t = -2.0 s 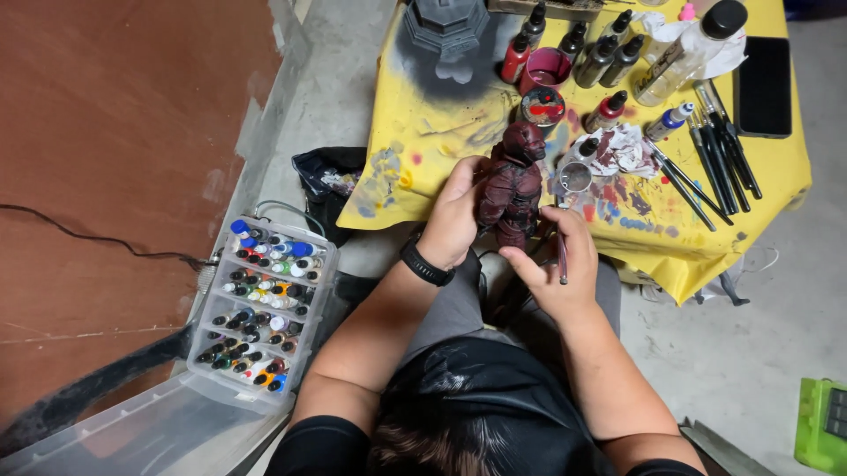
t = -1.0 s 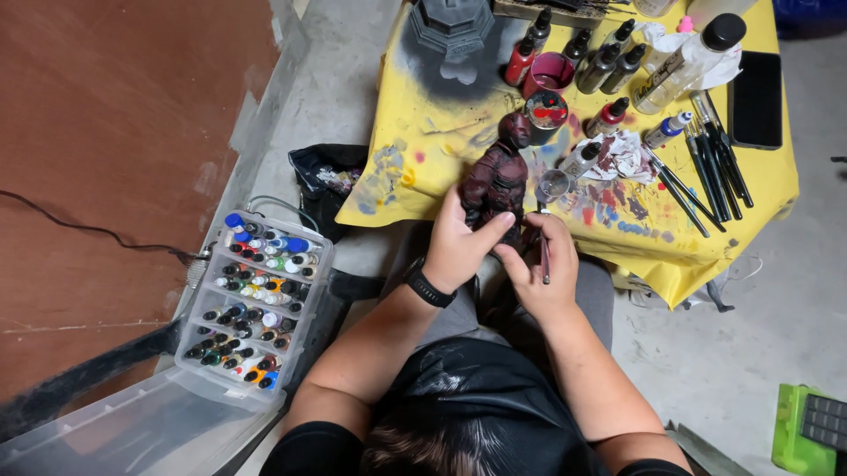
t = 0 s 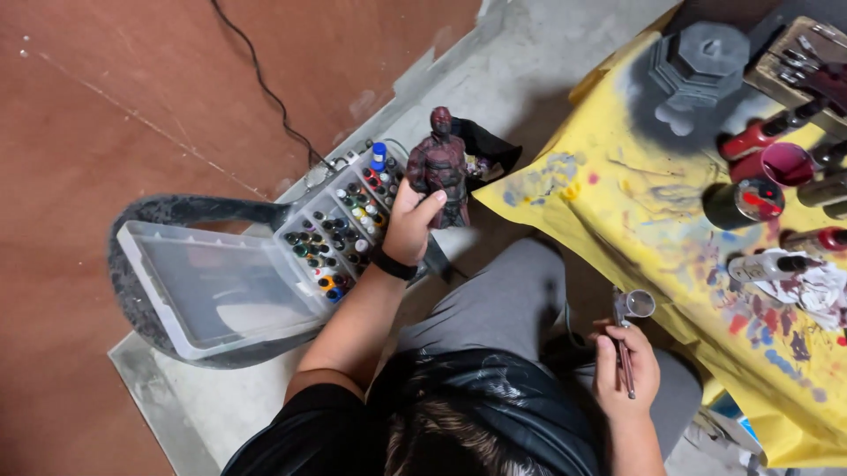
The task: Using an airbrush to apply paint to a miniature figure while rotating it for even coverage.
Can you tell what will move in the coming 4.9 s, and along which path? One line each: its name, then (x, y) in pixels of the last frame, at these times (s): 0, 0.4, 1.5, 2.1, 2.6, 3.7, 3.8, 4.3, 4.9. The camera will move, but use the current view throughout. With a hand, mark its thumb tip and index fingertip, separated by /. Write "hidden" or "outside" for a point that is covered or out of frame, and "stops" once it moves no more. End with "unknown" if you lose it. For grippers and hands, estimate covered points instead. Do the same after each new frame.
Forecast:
dark red miniature figure: (441, 167) (415, 166) (438, 184) (437, 181) (439, 181) (449, 183) (451, 186) (456, 193) (450, 197)
airbrush with clear paint cup: (623, 338) (596, 339) (596, 345) (592, 344) (594, 343) stops
left hand: (441, 193)/(431, 161) (405, 191)/(412, 159) (438, 209)/(433, 169) (444, 203)/(429, 170) (444, 203)/(432, 172) (450, 208)/(436, 166) (453, 209)/(439, 167) (459, 221)/(444, 180) (445, 226)/(445, 182)
right hand: (605, 337)/(607, 332) (576, 343)/(582, 335) (576, 347)/(582, 339) (572, 346)/(578, 339) (575, 346)/(579, 340) (575, 345)/(580, 338) (576, 345)/(581, 339) (577, 344)/(582, 339) (586, 343)/(584, 339)

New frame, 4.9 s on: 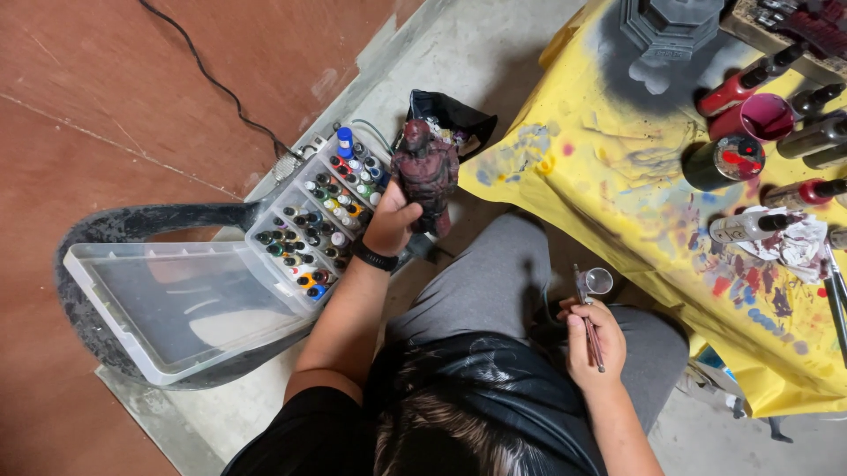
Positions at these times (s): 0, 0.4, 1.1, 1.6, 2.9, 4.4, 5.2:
dark red miniature figure: (425, 175) (424, 184) (457, 208) (462, 210) (462, 224) (453, 218) (499, 224)
airbrush with clear paint cup: (588, 315) (611, 315) (659, 298) (668, 292) (637, 219) (648, 226) (666, 255)
left hand: (421, 207)/(419, 159) (409, 205)/(428, 168) (427, 207)/(476, 207) (433, 221)/(491, 211) (441, 236)/(481, 222) (438, 238)/(466, 205) (492, 246)/(496, 208)
right hand: (575, 316)/(573, 312) (597, 311)/(608, 302) (642, 287)/(666, 272) (651, 280)/(671, 268) (631, 206)/(647, 189) (641, 213)/(655, 201) (654, 242)/(673, 230)

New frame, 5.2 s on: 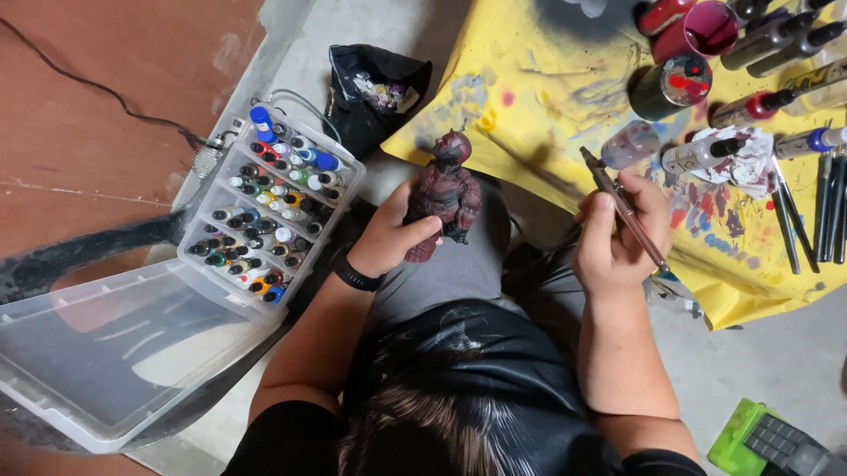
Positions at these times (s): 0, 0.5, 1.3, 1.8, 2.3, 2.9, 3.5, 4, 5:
dark red miniature figure: (443, 196) (456, 180) (470, 184) (470, 184) (471, 185) (469, 184) (468, 185) (468, 187) (469, 191)
airbrush with clear paint cup: (621, 206) (574, 230) (565, 228) (566, 229) (561, 237) (574, 233) (561, 238) (574, 234) (570, 237)
left hand: (440, 222)/(437, 178) (459, 201)/(456, 181) (470, 204)/(467, 183) (470, 205)/(467, 179) (469, 203)/(463, 186) (466, 201)/(461, 186) (468, 203)/(462, 176) (469, 206)/(461, 176) (471, 212)/(462, 169)
right hand: (608, 195)/(625, 177) (557, 217)/(572, 199) (553, 215)/(569, 200) (553, 217)/(569, 202) (549, 225)/(564, 208) (559, 223)/(576, 209) (549, 226)/(565, 211) (560, 224)/(576, 209) (554, 225)/(571, 211)

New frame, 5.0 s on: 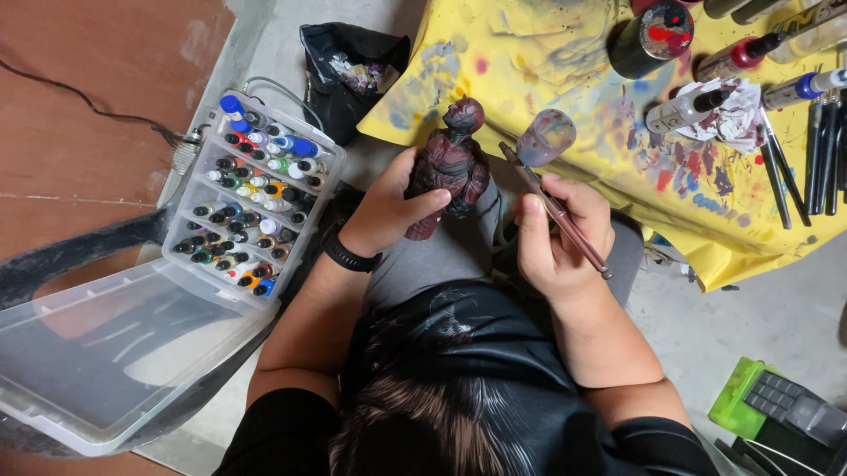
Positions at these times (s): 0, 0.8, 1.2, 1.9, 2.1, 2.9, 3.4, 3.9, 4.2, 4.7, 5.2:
airbrush with clear paint cup: (552, 208) (555, 211) (549, 209) (542, 210) (553, 204) (571, 208) (550, 211) stops
left hand: (451, 189)/(441, 145) (432, 182)/(445, 160) (423, 176)/(449, 165) (426, 177)/(453, 171) (426, 180)/(450, 169) (415, 185)/(441, 147) (410, 177)/(441, 146) (425, 182)/(455, 155) stops
right hand: (535, 196)/(551, 180) (538, 197)/(555, 176) (535, 197)/(550, 177) (529, 197)/(543, 181) (538, 195)/(555, 176) (553, 196)/(570, 175) (534, 200)/(547, 179) (530, 197)/(544, 178) (539, 196)/(555, 178) (530, 198)/(544, 182) (536, 198)/(551, 181)

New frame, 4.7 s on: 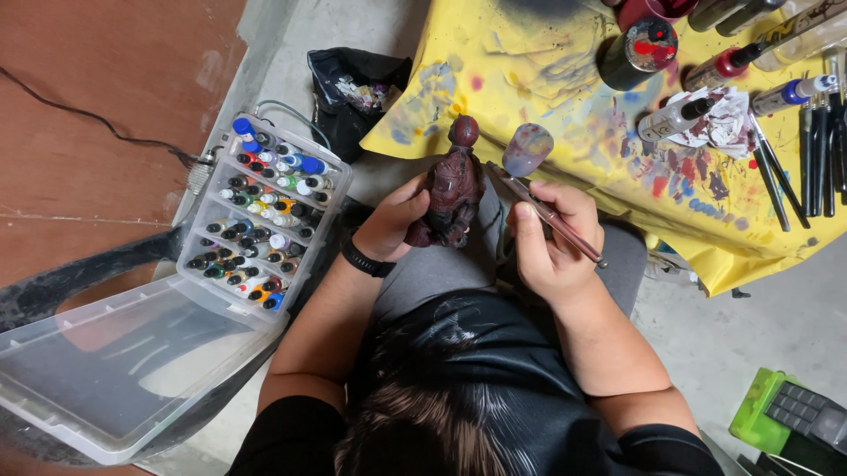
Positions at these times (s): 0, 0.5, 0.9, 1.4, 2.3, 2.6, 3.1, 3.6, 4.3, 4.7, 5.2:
dark red miniature figure: (451, 185) (448, 186) (448, 185) (448, 187) (442, 188) (442, 190) (442, 192) (443, 191) (443, 183) (442, 185) (434, 188)
left hand: (430, 194)/(457, 169) (426, 193)/(453, 169) (427, 194)/(454, 169) (425, 194)/(454, 172) (422, 186)/(456, 172) (422, 186)/(456, 175) (419, 187)/(452, 178) (416, 186)/(450, 180) (414, 186)/(439, 168) (399, 176)/(447, 167) (400, 194)/(443, 175)
right hand: (524, 204)/(537, 188) (530, 204)/(544, 186) (529, 204)/(543, 187) (524, 203)/(538, 186) (532, 202)/(544, 184) (528, 201)/(539, 184) (529, 200)/(540, 183) (522, 205)/(533, 188) (538, 199)/(551, 177) stops

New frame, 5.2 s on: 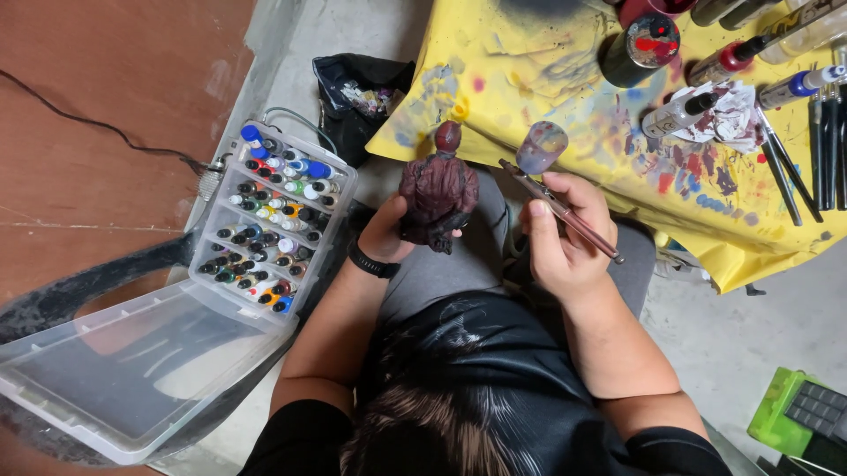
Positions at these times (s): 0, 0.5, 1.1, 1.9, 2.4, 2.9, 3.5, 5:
airbrush with clear paint cup: (557, 208) (546, 210) (551, 210) (557, 208) (557, 210) (555, 211) (564, 216) (551, 229)
left hand: (404, 195)/(446, 176) (407, 190)/(451, 175) (406, 191)/(452, 173) (406, 192)/(452, 178) (407, 196)/(453, 182) (405, 191)/(452, 182) (408, 196)/(455, 184) (449, 217)/(447, 165)
right hand: (539, 200)/(551, 178) (528, 203)/(536, 185) (532, 204)/(542, 187) (537, 201)/(549, 185) (537, 202)/(549, 187) (535, 205)/(546, 188) (546, 207)/(558, 185) (531, 222)/(543, 204)

